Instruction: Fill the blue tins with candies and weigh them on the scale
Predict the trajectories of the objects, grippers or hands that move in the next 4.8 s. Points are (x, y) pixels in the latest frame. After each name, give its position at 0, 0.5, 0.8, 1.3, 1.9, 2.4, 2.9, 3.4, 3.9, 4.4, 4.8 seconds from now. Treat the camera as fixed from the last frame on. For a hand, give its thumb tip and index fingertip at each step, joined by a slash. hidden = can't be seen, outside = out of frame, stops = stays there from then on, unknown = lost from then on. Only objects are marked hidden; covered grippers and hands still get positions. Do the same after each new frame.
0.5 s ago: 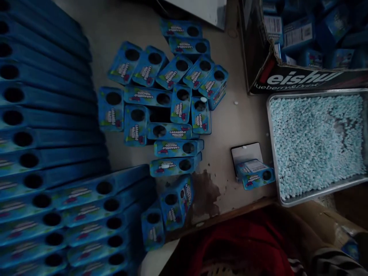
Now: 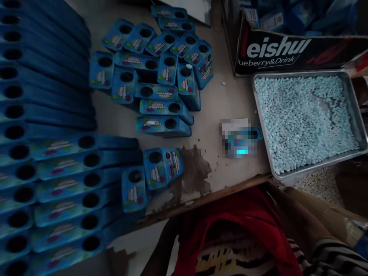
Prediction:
blue candy tin: (246, 135) (246, 135) (246, 135) (246, 135) (253, 133) outside (71, 120) (66, 125) stops
blue candy tin: (158, 124) (158, 124) (158, 124) (158, 124) (158, 124) (169, 120) (240, 126) (247, 127) stops

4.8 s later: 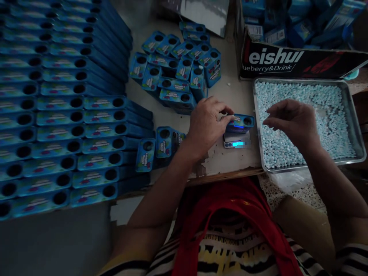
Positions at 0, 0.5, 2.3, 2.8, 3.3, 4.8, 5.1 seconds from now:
blue candy tin: (240, 121) (239, 120) hidden (109, 88) (109, 88) (104, 85) (110, 88)
blue candy tin: (138, 66) (138, 66) hidden (130, 60) (158, 18) (240, 125) (240, 125)
blue candy tin: (164, 143) (164, 143) (175, 133) (180, 134) (199, 111) (193, 112) (193, 112)
left hand: (232, 115)/(233, 115) (216, 108)/(218, 102) (177, 142)/(174, 124) (180, 144)/(175, 130) (197, 118)/(196, 104) (199, 151)/(203, 147) (198, 150)/(200, 146)
right hand: (258, 118)/(265, 114) (246, 115)/(250, 113) unknown

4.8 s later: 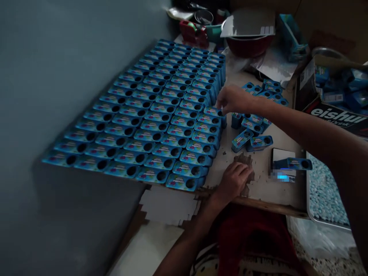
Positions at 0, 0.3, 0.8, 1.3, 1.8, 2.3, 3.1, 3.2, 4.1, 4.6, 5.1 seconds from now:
blue candy tin: (299, 164) (299, 164) (299, 164) (299, 164) (299, 164) (296, 161) (216, 98) (216, 102) (216, 107) stops
blue candy tin: (262, 141) (262, 141) (262, 141) (262, 141) (262, 141) (262, 141) (259, 142) (259, 141) (295, 158) stops
left hand: (249, 173)/(253, 170) (249, 172)/(252, 169) (250, 168)/(251, 167) (271, 169)/(275, 158) (277, 169)/(276, 155) (297, 170)/(299, 160) (219, 105)/(226, 94) (219, 106)/(226, 99) (252, 169)/(261, 158) (271, 167)/(279, 148) (285, 166)/(287, 146)
right hand: (221, 112)/(217, 109) (273, 93)/(270, 90) (307, 184)/(306, 176) (323, 176)/(325, 177) (315, 161)/(310, 166) (338, 138)/(335, 146) (272, 147)/(265, 146) (270, 147)/(264, 146) (340, 164)/(349, 166) (317, 162)/(317, 158) (311, 159)/(307, 157)

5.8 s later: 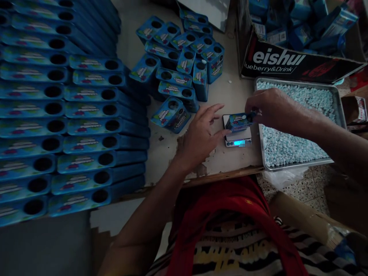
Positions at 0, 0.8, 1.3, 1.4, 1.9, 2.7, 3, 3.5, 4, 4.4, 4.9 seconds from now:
blue candy tin: (243, 119) (242, 119) (243, 119) (245, 118) (242, 120) (276, 131) (264, 120) (266, 122) (242, 122) stops
left hand: (228, 129)/(225, 105) (242, 118)/(242, 115) (246, 111)/(243, 114) (257, 108)/(253, 111) (234, 126)/(218, 103) (262, 124)/(266, 119) (255, 120)/(256, 114) (257, 122)/(257, 115) (235, 132)/(224, 112) (200, 139)/(191, 130) (204, 135)/(191, 118)
right hand: (253, 117)/(247, 119) (270, 113)/(278, 108) (272, 117)/(278, 116) (275, 107)/(275, 114) (288, 115)/(288, 119) (281, 115)/(270, 123) (274, 116)/(269, 122) (270, 117)/(269, 122) (273, 125)/(273, 124) (268, 116)/(267, 114) (248, 114)/(255, 105)

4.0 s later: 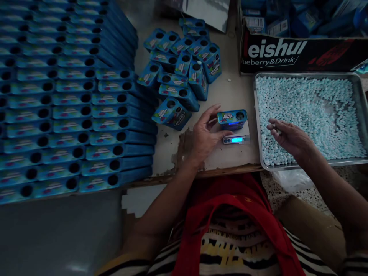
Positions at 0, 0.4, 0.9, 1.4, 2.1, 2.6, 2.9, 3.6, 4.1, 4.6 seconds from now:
blue candy tin: (232, 117) (230, 117) (230, 117) (233, 116) (94, 16) (127, 67) (118, 63) (115, 63) stops
blue candy tin: (165, 110) (165, 110) (165, 110) (165, 110) (171, 111) (239, 115) (235, 114) (235, 114) (235, 114) (250, 115)
left hand: (231, 129)/(219, 109) (192, 135)/(184, 126) (194, 131)/(181, 115) (237, 126)/(235, 108) (116, 36)/(98, 2) (148, 78)/(134, 57) (153, 93)/(143, 72) (216, 131)/(212, 102) (236, 127)/(225, 105) (245, 116)/(251, 111)
right hand: (272, 121)/(272, 120) (261, 110)/(259, 108) (235, 109)/(242, 99) (242, 87)/(255, 86) (182, 113)/(184, 115) (245, 120)/(245, 121) (269, 106)/(272, 106) (276, 115)/(269, 118) (264, 112)/(259, 115) (273, 108)/(270, 108)

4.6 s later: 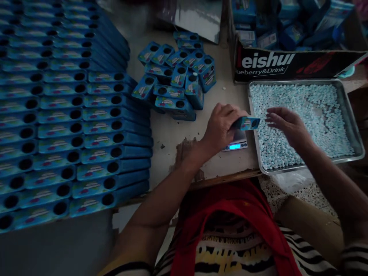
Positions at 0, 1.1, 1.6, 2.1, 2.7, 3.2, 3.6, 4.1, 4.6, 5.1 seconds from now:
blue candy tin: (248, 123) (262, 114) (282, 123) (264, 115) (236, 123) stops
left hand: (243, 123)/(248, 119) (255, 114)/(256, 106) (278, 126)/(279, 125) (257, 118)/(255, 106) (228, 137)/(214, 117) (205, 142)/(194, 129) (202, 139)/(193, 129) (208, 137)/(201, 127) (203, 139)/(194, 125) (204, 139)/(198, 128)
right hand: (268, 115)/(266, 115) (275, 115)/(271, 115) (270, 112)/(268, 118) (269, 117)/(270, 117) (275, 122)/(273, 122) (279, 121)/(280, 120) (264, 119)/(264, 117) (241, 125)/(242, 126) (245, 121)/(240, 124) (271, 146)/(267, 138)

